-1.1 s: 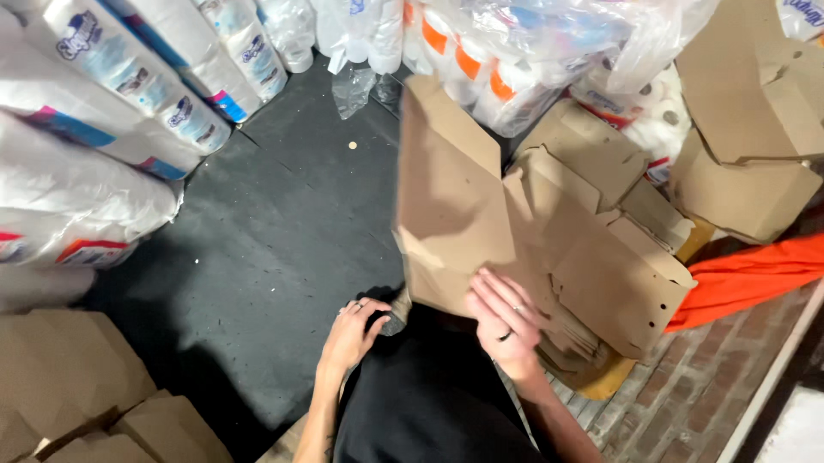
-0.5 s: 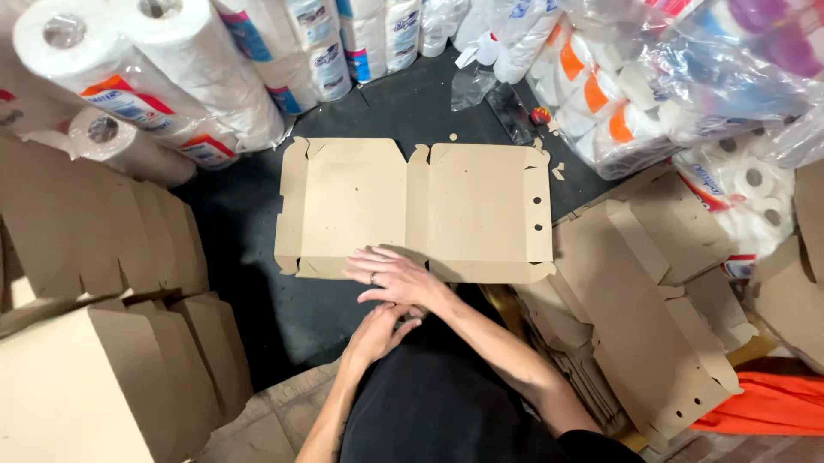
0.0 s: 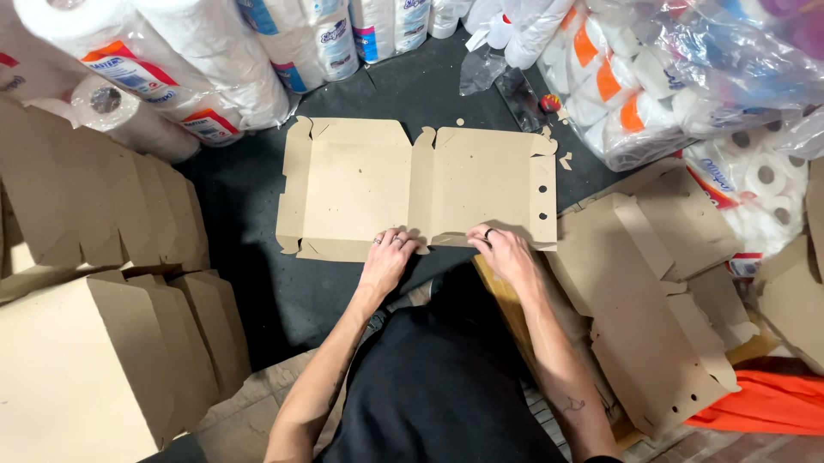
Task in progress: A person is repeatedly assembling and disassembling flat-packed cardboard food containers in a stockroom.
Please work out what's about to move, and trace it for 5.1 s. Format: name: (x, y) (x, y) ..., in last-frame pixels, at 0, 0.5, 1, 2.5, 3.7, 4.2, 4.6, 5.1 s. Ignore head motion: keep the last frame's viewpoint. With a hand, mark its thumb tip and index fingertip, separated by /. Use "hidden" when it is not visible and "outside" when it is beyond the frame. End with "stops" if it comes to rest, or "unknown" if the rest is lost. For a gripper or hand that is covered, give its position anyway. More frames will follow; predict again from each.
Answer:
brown cardboard pizza box: (420, 190) (421, 183) (423, 163) (439, 176) (437, 168) (429, 163) (434, 169) (426, 175)
left hand: (411, 251)/(414, 247) (425, 238)/(422, 228) (380, 278)/(371, 238) (319, 218)/(344, 180) (462, 224)/(458, 224) (461, 229)/(456, 220) (411, 235)/(407, 237) (402, 227)/(401, 235)
right hand: (471, 245)/(468, 238) (451, 237)/(448, 232) (450, 209)/(445, 219) (437, 274)/(443, 277) (532, 242)/(530, 237) (510, 235)/(503, 212) (519, 233)/(515, 208) (451, 234)/(449, 232)

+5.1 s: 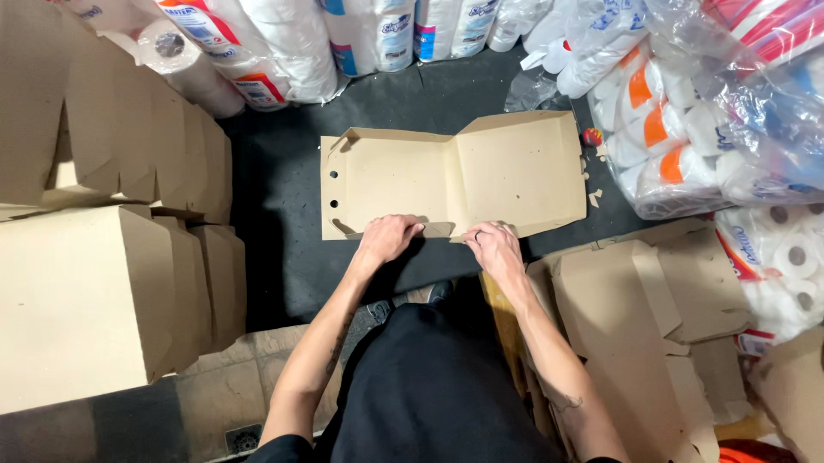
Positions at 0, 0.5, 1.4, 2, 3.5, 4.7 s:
brown cardboard pizza box: (455, 180) (451, 174) (446, 155) (451, 154) (450, 150) (451, 144)
left hand: (420, 225)/(417, 233) (422, 227)/(419, 234) (386, 268)/(391, 265) (383, 275)/(392, 246) (372, 246)/(377, 246) (387, 251)/(394, 247)
right hand: (466, 243)/(465, 240) (443, 231)/(439, 219) (434, 254)/(430, 244) (456, 284)/(461, 279) (477, 254)/(484, 252) (438, 208)/(453, 194)

